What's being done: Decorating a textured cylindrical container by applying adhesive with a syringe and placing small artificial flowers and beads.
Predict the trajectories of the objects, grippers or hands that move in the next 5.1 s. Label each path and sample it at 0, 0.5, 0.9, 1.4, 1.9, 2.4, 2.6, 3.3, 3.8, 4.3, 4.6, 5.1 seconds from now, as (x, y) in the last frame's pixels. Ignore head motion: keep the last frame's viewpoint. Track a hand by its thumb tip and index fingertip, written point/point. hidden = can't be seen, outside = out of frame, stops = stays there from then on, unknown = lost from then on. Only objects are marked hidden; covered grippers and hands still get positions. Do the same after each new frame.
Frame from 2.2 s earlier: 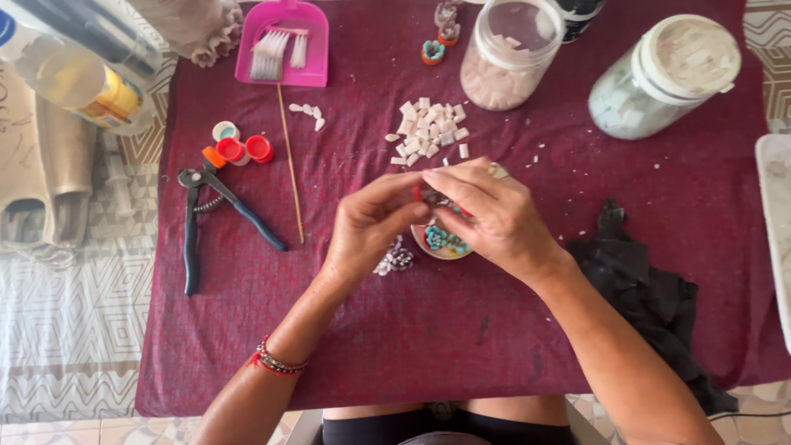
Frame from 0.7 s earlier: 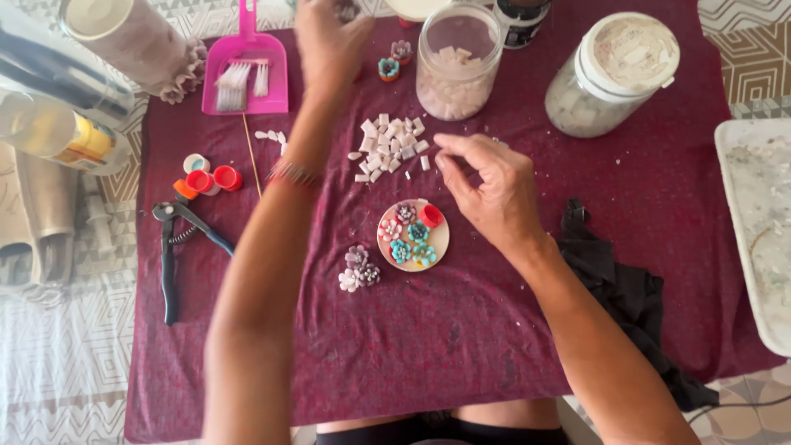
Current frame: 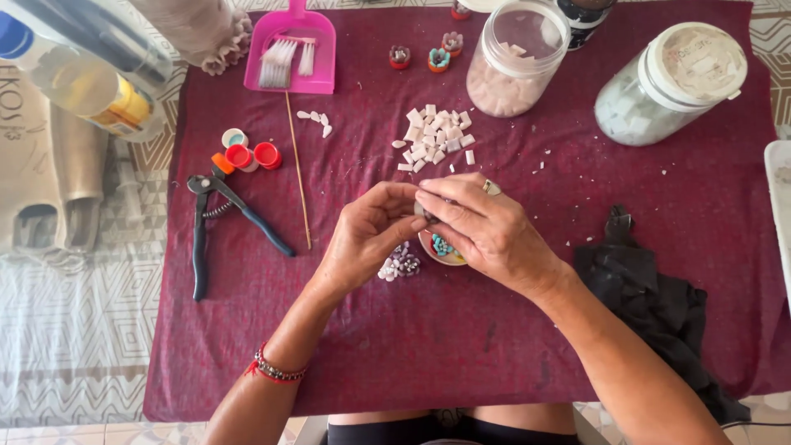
mauve flower in grey cap: (423, 209) (427, 214) (427, 217) (426, 222) (429, 219) (428, 219) (403, 180) (412, 82) stops
lilac flower: (452, 42) (452, 42) (452, 42) (452, 42) (452, 42) (452, 42) (452, 42) (452, 42) (430, 17) (434, 83) (437, 126) (442, 204)
orange bottle cap: (452, 51) (452, 51) (452, 51) (452, 51) (452, 51) (452, 51) (452, 51) (452, 51) (438, 123) (422, 206) stops
left hand: (422, 224)/(423, 191) (425, 226)/(426, 198) (425, 227)/(428, 199) (429, 234)/(431, 207) (429, 231)/(429, 203) (430, 231)/(430, 205) (404, 195)/(397, 164) (425, 69)/(406, 45) (429, 32)/(430, 16) (421, 223)/(404, 163) (421, 219)/(408, 169) (432, 222)/(427, 175)
right hand: (427, 223)/(413, 196) (425, 227)/(425, 206) (423, 228)/(428, 212) (426, 242)/(430, 211) (426, 234)/(434, 210) (425, 232)/(430, 208) (444, 205)/(452, 162) (505, 149)/(500, 144) (504, 152)/(500, 151) (422, 222)/(420, 183) (420, 221)/(421, 190) (437, 217)/(449, 195)

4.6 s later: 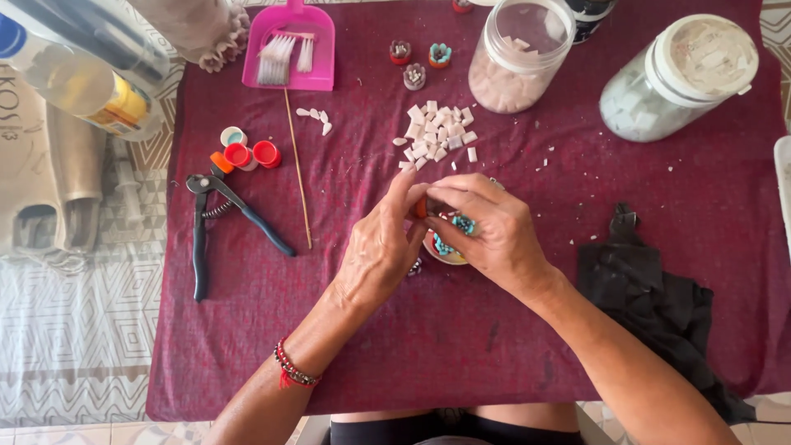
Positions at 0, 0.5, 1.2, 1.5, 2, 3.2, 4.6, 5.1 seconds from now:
dark flower in red cap: (462, 6) (462, 6) (462, 6) (462, 6) (462, 6) (462, 6) (442, 179) (434, 208)
lilac flower: (440, 122) (444, 202) (387, 223) (390, 222) (390, 222) (390, 222) hidden hidden
orange bottle cap: (421, 206) (426, 205) (352, 151) (377, 156) (392, 101) (247, 132) (256, 129) (256, 129)
red bottle cap: (476, 209) (476, 209) (476, 209) (476, 209) (476, 209) (296, 147) (228, 137) (228, 137)
left hand: (423, 217)/(410, 166) (434, 220)/(429, 172) (366, 162)/(346, 133) (389, 170)/(370, 129) (403, 107)/(398, 83) (284, 156)/(296, 170) (446, 209)/(427, 145) (435, 225)/(437, 192)
right hand: (422, 220)/(423, 188) (439, 215)/(451, 192) (398, 226)/(374, 208) (455, 167)/(435, 139) (493, 150)/(487, 127) (476, 204)/(470, 140) (437, 210)/(444, 150) (432, 232)/(428, 188)

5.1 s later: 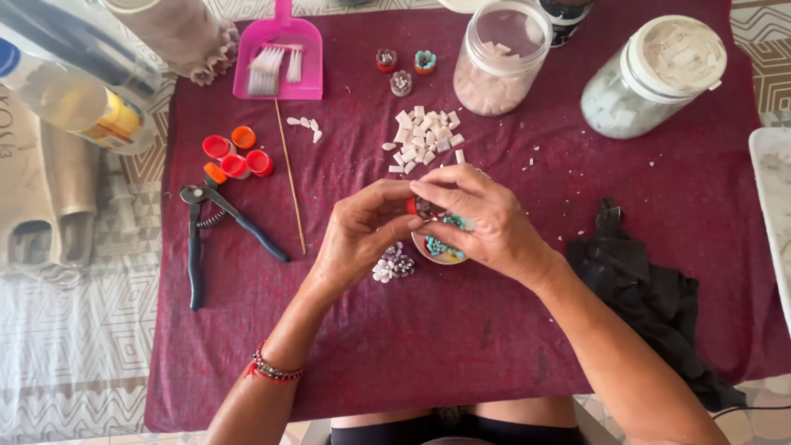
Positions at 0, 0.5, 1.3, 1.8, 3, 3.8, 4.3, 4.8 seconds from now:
dark flower in red cap: (420, 206) (417, 213) (421, 217) (418, 207) (417, 212) (416, 207) (481, 199) (463, 210)
left hand: (422, 223)/(422, 191) (419, 227)/(417, 198) (420, 227)/(427, 205) (420, 220)/(420, 199) (414, 222)/(415, 200) (416, 220)/(420, 196) (451, 276)/(429, 175) (462, 267)/(435, 176)
right hand: (419, 230)/(412, 187) (418, 230)/(417, 201) (420, 241)/(427, 213) (425, 215)/(414, 191) (414, 229)/(423, 209) (418, 246)/(419, 197) (473, 222)/(459, 193) (457, 229)/(457, 203)

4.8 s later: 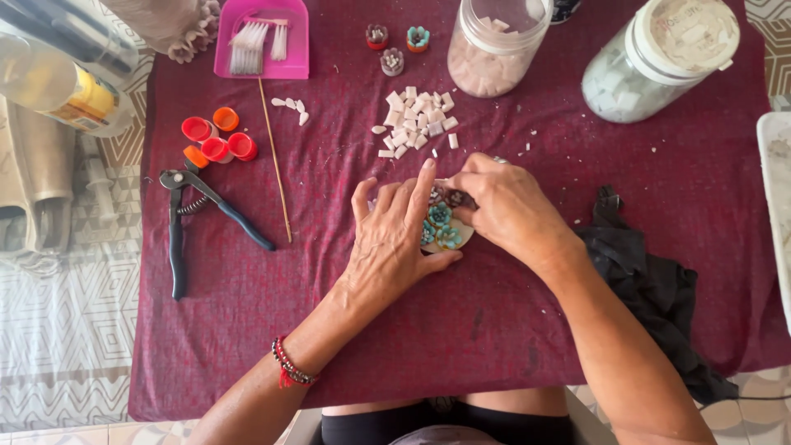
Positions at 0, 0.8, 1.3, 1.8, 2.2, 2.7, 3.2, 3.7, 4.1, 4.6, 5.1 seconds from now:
textured white tin can: (171, 23) (171, 23) (171, 23) (171, 23) (171, 23) (171, 23) (171, 23) outside (155, 2) (407, 218) (381, 305)
small plate of flowers: (442, 222) (355, 84) (345, 82) (372, 58) stops
dark flower in red cap: (457, 199) (354, 63) (363, 52) (373, 42) (380, 33) stops
white flower: (372, 259) (372, 259) (372, 259) (372, 259) (372, 259) (376, 245) (380, 229) stops
left hand: (456, 258)/(428, 163) (380, 113)/(303, 44) (326, 127)/(284, 65) (343, 127)/(314, 46) (335, 191)/(373, 155) (356, 254)/(371, 219) outside outside outside (410, 283)/(358, 239) (312, 321)/(337, 296)
right hand: (451, 218)/(452, 191) (463, 156)/(460, 136) (372, 89)/(356, 58) (417, 45)/(403, 23) (380, 207)/(382, 195) (383, 250)/(376, 224) (361, 241)/(376, 203) (354, 239)/(354, 222) (412, 165)/(407, 129) (417, 219)/(419, 110) (358, 323)/(361, 221)

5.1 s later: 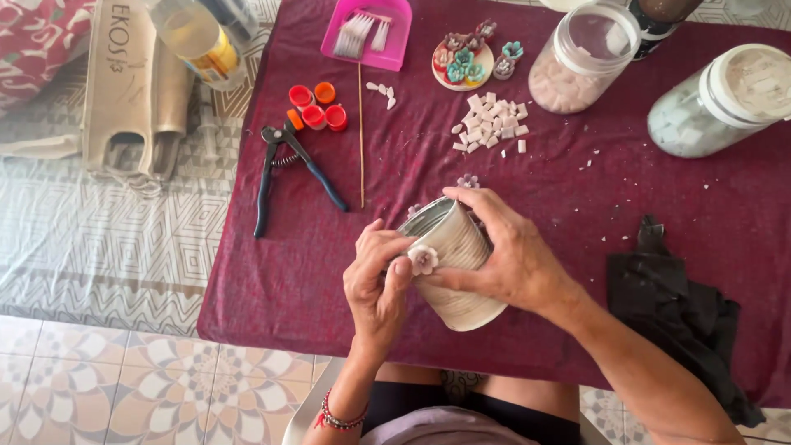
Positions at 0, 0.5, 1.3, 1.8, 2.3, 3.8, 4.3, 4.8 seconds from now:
textured white tin can: (455, 265) (465, 301) (466, 279) stops
glue syringe: hidden hidden hidden (206, 139) (455, 72) (485, 125) stops
left hand: (404, 260)/(417, 250) (411, 247)/(438, 247) (154, 202)/(163, 159) (226, 179)/(210, 162) (463, 169)/(435, 121) (448, 128)/(442, 128) (448, 132)/(443, 136) (446, 130)/(443, 138)
right hand: (429, 278)/(447, 192) (459, 280)/(459, 248) (435, 211)/(432, 156) (316, 212)/(315, 193) (448, 107)/(433, 114) (510, 124)/(505, 108) stops

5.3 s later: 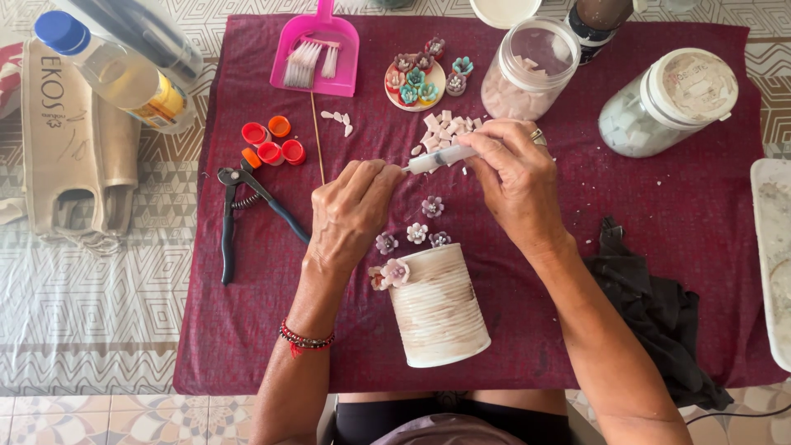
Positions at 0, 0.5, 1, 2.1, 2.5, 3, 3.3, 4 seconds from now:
left hand: (394, 169)/(398, 174) (394, 170)/(400, 177) (390, 170)/(398, 175) (385, 164)/(393, 170) (386, 161)/(390, 169) (380, 163)/(389, 170) stops

